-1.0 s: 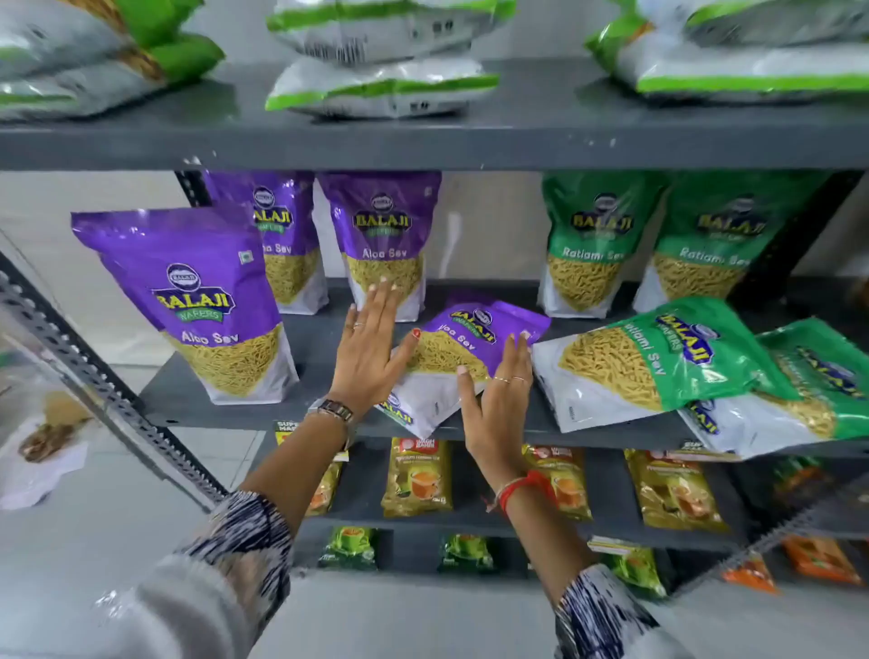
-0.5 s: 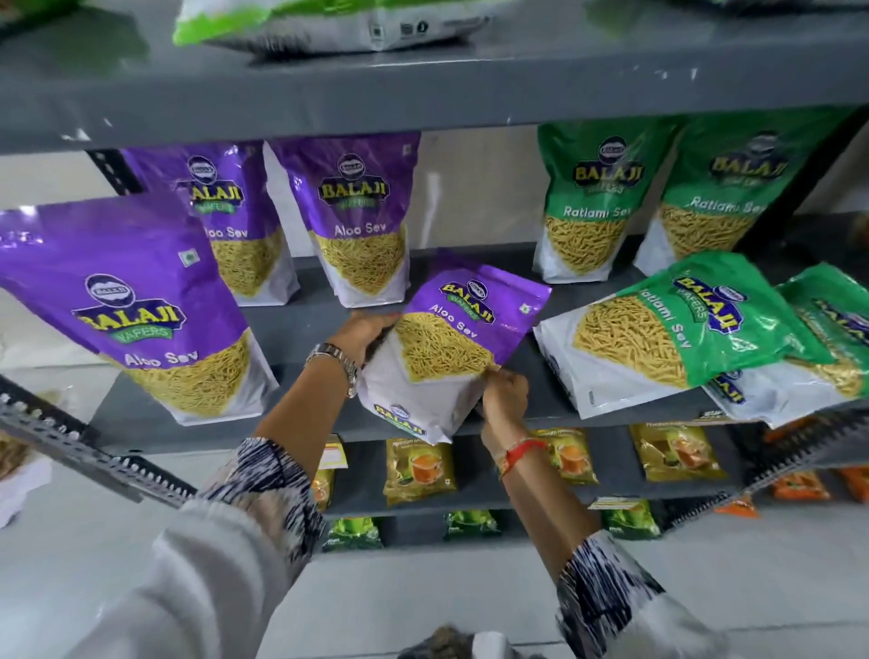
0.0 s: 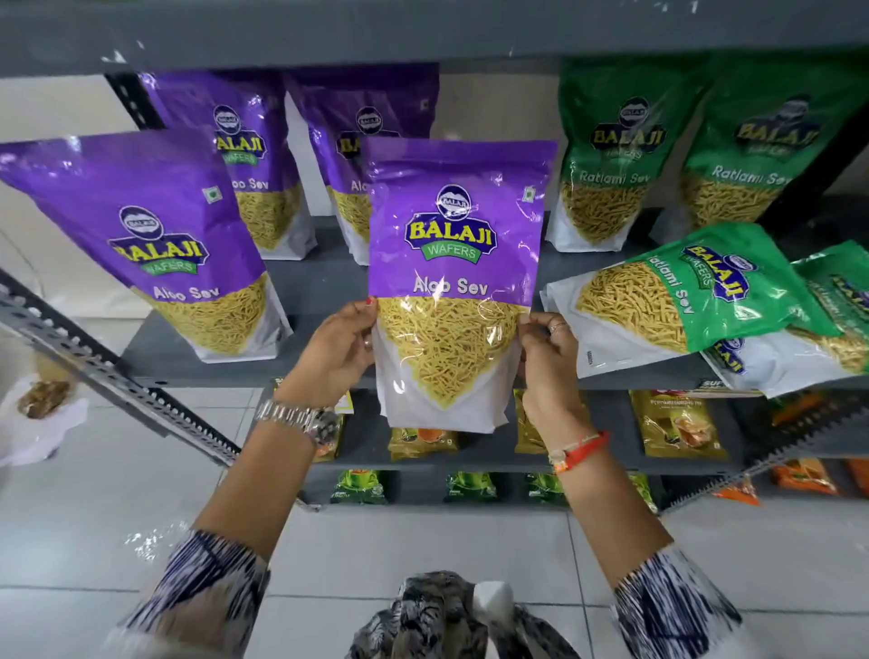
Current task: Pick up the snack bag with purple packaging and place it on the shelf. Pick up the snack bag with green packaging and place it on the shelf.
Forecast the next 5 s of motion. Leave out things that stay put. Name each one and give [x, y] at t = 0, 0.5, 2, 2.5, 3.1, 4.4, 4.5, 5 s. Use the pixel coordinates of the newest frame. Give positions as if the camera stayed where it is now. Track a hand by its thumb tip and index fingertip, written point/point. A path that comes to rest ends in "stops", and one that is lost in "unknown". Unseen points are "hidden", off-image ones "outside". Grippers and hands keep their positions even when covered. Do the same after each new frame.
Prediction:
purple Balaji Aloo Sev bag: [452, 285] [400, 263] [363, 259] stops
green Balaji Ratlami Sev bag: [679, 299] [679, 299] [669, 302] [670, 299] [693, 282] [624, 237] stops
green Balaji Ratlami Sev bag: [815, 330] [815, 330] [815, 330] [815, 330] [815, 330] [815, 330] [815, 330] [788, 327]
left hand: [379, 307]/[391, 306] [323, 293]/[329, 291] [613, 260]/[611, 266] [617, 271]/[621, 279] [575, 300]/[604, 299] [627, 254]/[647, 257] [724, 243]/[750, 249] [769, 285]/[763, 291]
right hand: [522, 332]/[520, 322] [472, 293]/[465, 285] [698, 345]/[690, 349] [721, 331]/[705, 324] [778, 297]/[778, 305] [852, 285]/[853, 274] outside [860, 372]/[842, 372]

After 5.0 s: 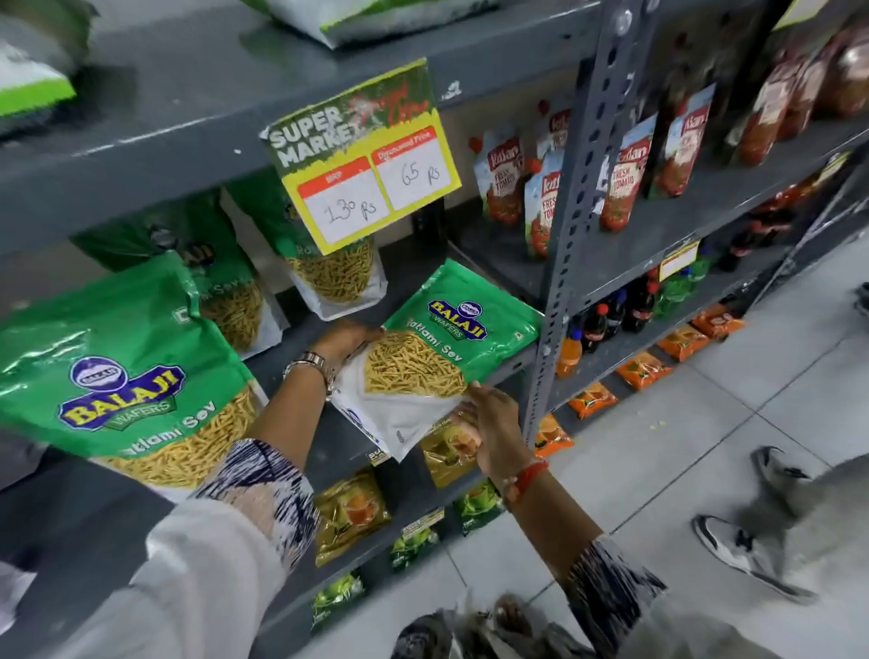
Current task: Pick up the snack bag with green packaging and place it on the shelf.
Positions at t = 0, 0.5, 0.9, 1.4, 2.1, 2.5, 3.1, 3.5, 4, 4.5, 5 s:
green Balaji Ratlami Sev bag: [136, 401] [136, 401] [136, 401] [136, 401] [136, 401] [136, 401] [136, 401] [167, 403] [203, 387] stops
green Balaji Ratlami Sev bag: [432, 353] [428, 364] [404, 380] [370, 299] [377, 306] stops
left hand: [385, 335]/[391, 337] [360, 383]/[367, 379] [326, 427]/[331, 419] [302, 350]/[305, 345] [332, 346]/[355, 343] [334, 356]/[342, 339] [72, 491]/[56, 483] [117, 456]/[136, 436] [156, 444]/[168, 421] outside/[2, 595] outside
right hand: [470, 384]/[460, 389] [490, 381]/[479, 381] [479, 382]/[472, 385] [435, 289]/[428, 290] [435, 295]/[416, 297] [447, 302]/[431, 301] [248, 418]/[257, 396] [228, 407]/[269, 380] [265, 393]/[302, 367] [168, 536]/[186, 511] outside

